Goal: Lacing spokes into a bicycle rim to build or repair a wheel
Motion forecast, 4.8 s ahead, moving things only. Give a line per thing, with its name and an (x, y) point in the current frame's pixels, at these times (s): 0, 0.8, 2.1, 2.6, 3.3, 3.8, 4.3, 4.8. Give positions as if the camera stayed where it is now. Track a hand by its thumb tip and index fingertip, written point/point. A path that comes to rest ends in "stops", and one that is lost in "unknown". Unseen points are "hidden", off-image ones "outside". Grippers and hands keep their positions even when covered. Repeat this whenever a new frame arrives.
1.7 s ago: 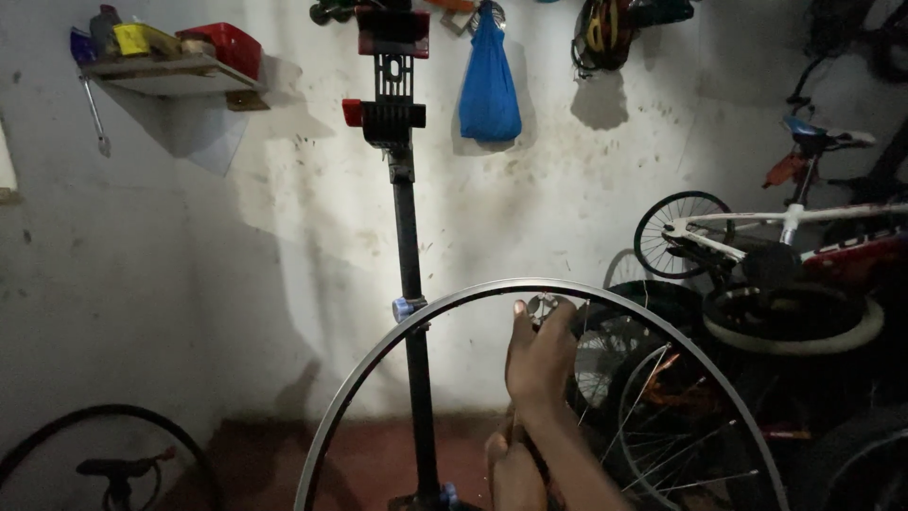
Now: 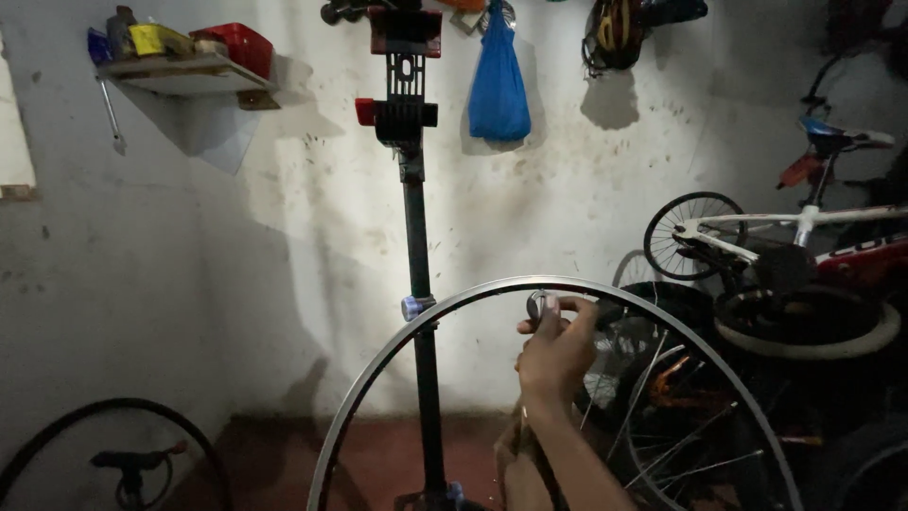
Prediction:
silver bicycle wheel rim with hub and spokes: (550, 409) (537, 401) (528, 400) (528, 402) (534, 407) stops
round metal spoke wrench: (541, 305) (573, 240) (553, 270) stops
thin metal spoke: hidden (533, 351) (537, 373) (529, 375) (539, 379) stops
right hand: (557, 297)/(552, 302) (581, 235)/(575, 249) (553, 251)/(557, 288) (556, 249)/(561, 287) (561, 250)/(563, 292) stops

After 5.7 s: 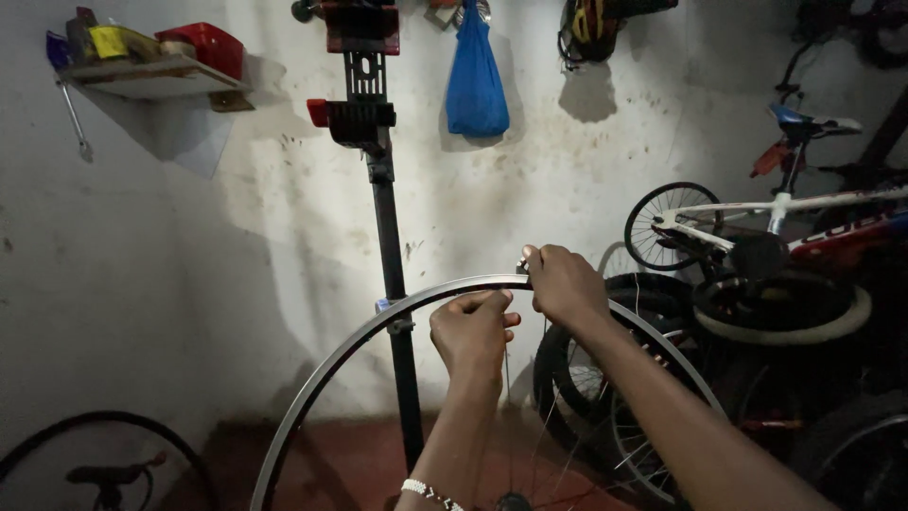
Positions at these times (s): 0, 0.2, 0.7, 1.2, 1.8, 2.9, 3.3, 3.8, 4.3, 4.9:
silver bicycle wheel rim with hub and spokes: (504, 407) (504, 406) (501, 406) (505, 407) (503, 404) (501, 395) (503, 402) (507, 400) (510, 392) (517, 368)
round metal spoke wrench: (524, 264) (523, 263) (522, 262) (524, 263) (524, 264) (521, 262) (523, 265) (529, 266) (560, 246) (553, 262)
thin metal spoke: (508, 376) (507, 375) (506, 374) (509, 374) (509, 374) (501, 372) (500, 435) (500, 435) (500, 435) hidden
left hand: (507, 298)/(505, 298) (508, 293)/(500, 298) (508, 295)/(509, 296) (510, 298)/(506, 298) (513, 296)/(500, 297) (504, 299)/(504, 293) (480, 301)/(500, 298) (499, 299)/(493, 268) (508, 293)/(500, 271) (506, 286)/(503, 271)
right hand: (530, 244)/(537, 281) (528, 243)/(536, 281) (529, 241)/(534, 284) (532, 242)/(540, 282) (530, 243)/(537, 283) (531, 243)/(537, 283) (529, 245)/(536, 284) (534, 250)/(538, 290) (568, 222)/(553, 241) (524, 270)/(509, 273)

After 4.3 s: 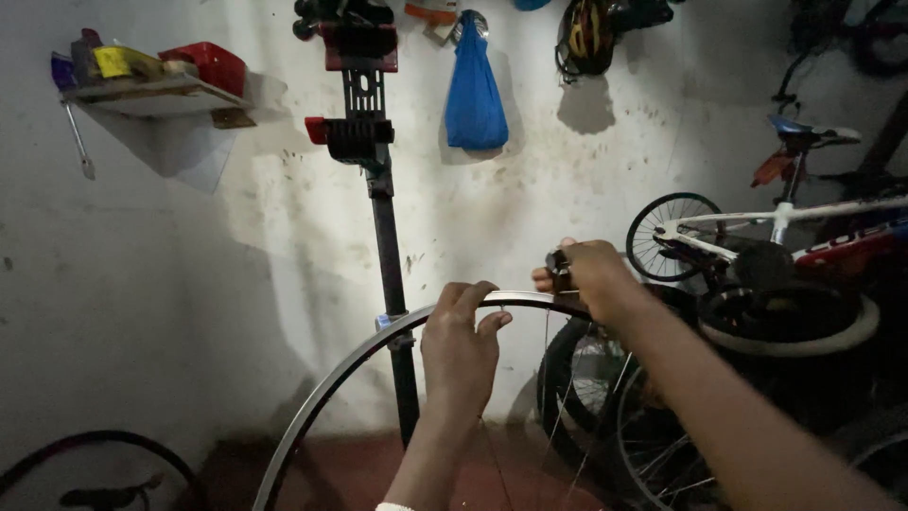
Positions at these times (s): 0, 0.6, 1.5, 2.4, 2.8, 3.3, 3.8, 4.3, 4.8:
silver bicycle wheel rim with hub and spokes: (508, 416) (515, 392) (501, 399) (500, 439) (504, 457) stops
round metal spoke wrench: (558, 265) (550, 283) (538, 312) (567, 359) hidden hidden hidden hidden hidden
thin metal spoke: (494, 454) hidden hidden (533, 393) (528, 410) (528, 410) (529, 406) (516, 414) (516, 415)
left hand: (504, 315)/(497, 292) (503, 308)/(500, 292) (514, 347)/(478, 283) (536, 423)/(542, 415) (531, 455)/(541, 451) (537, 455)/(544, 440) (534, 460)/(542, 442) (530, 470)/(540, 439) (530, 471)/(540, 447)
right hand: (565, 242)/(550, 261) (520, 291)/(506, 294) (509, 282)/(503, 290) (547, 322)/(542, 331) (536, 336)/(537, 348) (533, 339)/(537, 353) (527, 348)/(534, 357) (515, 362)/(497, 355) (517, 366)/(517, 344)

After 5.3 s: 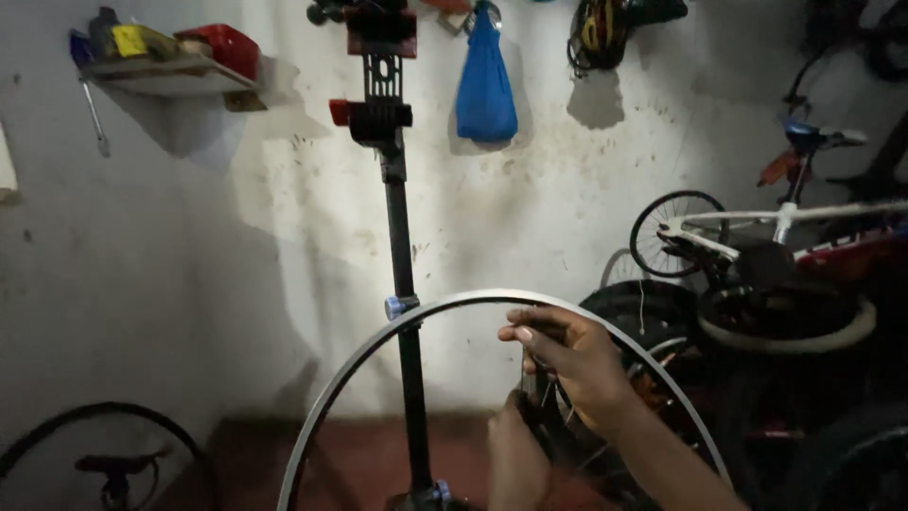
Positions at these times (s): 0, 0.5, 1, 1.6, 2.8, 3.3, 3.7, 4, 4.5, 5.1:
silver bicycle wheel rim with hub and spokes: (505, 414) (510, 414) (514, 422) (521, 406) (528, 419) (520, 421) (520, 422) (517, 423) (516, 430) (515, 411)
round metal spoke wrench: hidden hidden (541, 367) (541, 358) (552, 399) (549, 398) (544, 399) (544, 404) (553, 373) (560, 356)
thin metal spoke: (521, 375) (520, 378) (525, 379) (523, 370) (479, 487) hidden hidden hidden hidden hidden
left hand: (539, 412)/(544, 408) (532, 427)/(539, 404) (541, 412)/(552, 405) (527, 418)/(542, 386) (433, 456)/(458, 466) unknown
right hand: (518, 330)/(511, 317) (515, 332)/(509, 315) (520, 331)/(522, 324) (519, 326)/(523, 307) (536, 366)/(529, 372) (532, 365)/(529, 374) (528, 366)/(526, 375) (530, 367)/(526, 380) (526, 373)/(535, 349) (563, 322)/(543, 341)

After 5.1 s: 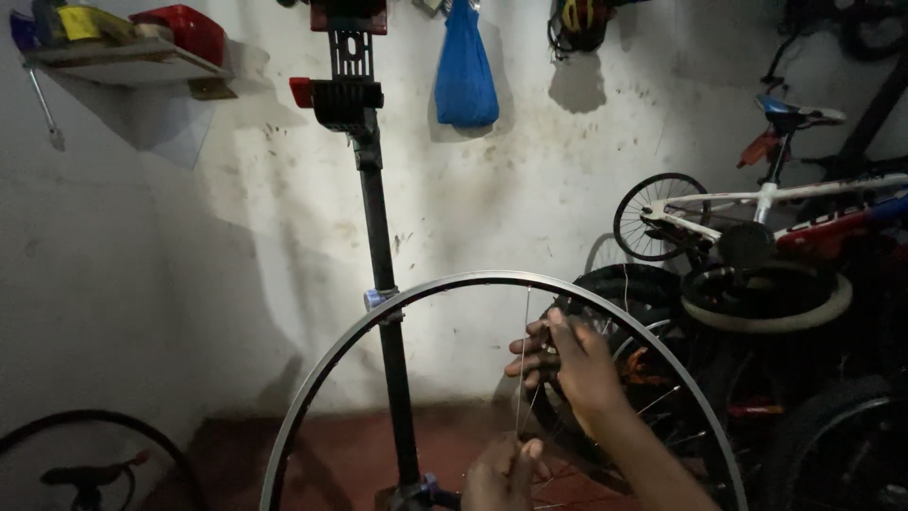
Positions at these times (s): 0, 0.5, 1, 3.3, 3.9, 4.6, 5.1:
silver bicycle wheel rim with hub and spokes: (504, 406) (501, 401) (506, 398) hidden (520, 397) (503, 392) (515, 403)
round metal spoke wrench: (549, 346) (535, 334) (540, 334) (549, 305) stops
right hand: (552, 311)/(531, 332) (549, 299)/(521, 327) (550, 307)/(520, 325) (522, 295)/(543, 311) (524, 292)/(530, 310) (560, 291)/(550, 301) (555, 298)/(548, 314)

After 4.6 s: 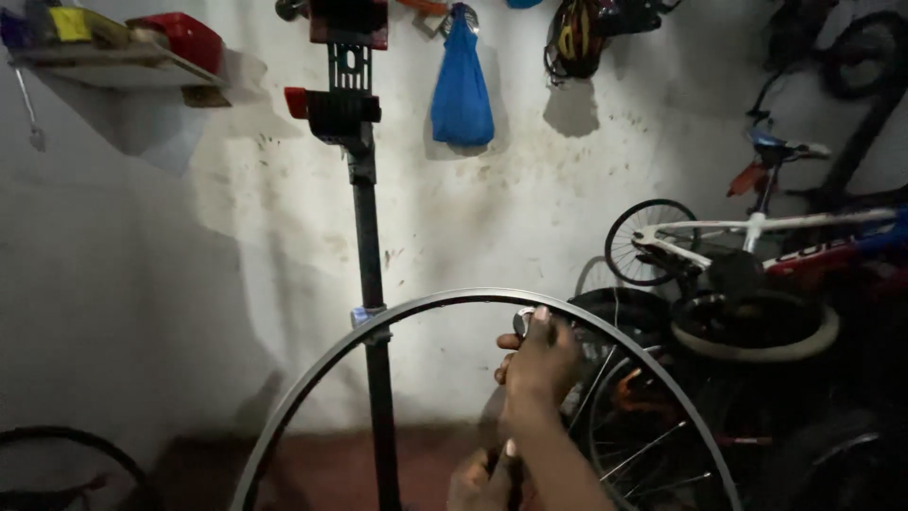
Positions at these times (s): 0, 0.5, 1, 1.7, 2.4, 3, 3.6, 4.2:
silver bicycle wheel rim with hub and spokes: (487, 413) (498, 425) (493, 425) (494, 424) (493, 421) (496, 418) (505, 430) (506, 435)
left hand: (515, 442)/(514, 475) (513, 444)/(483, 482) (512, 444)/(512, 477) (510, 447)/(498, 486) (510, 450)/(501, 483) (512, 447)/(488, 486) (511, 453)/(482, 490) (512, 448)/(481, 491)
right hand: (545, 312)/(535, 322) (540, 319)/(532, 335) (548, 323)/(519, 331) (546, 320)/(520, 332) (535, 324)/(527, 331) (533, 317)/(510, 330) (532, 327)/(530, 336) (544, 324)/(525, 328)

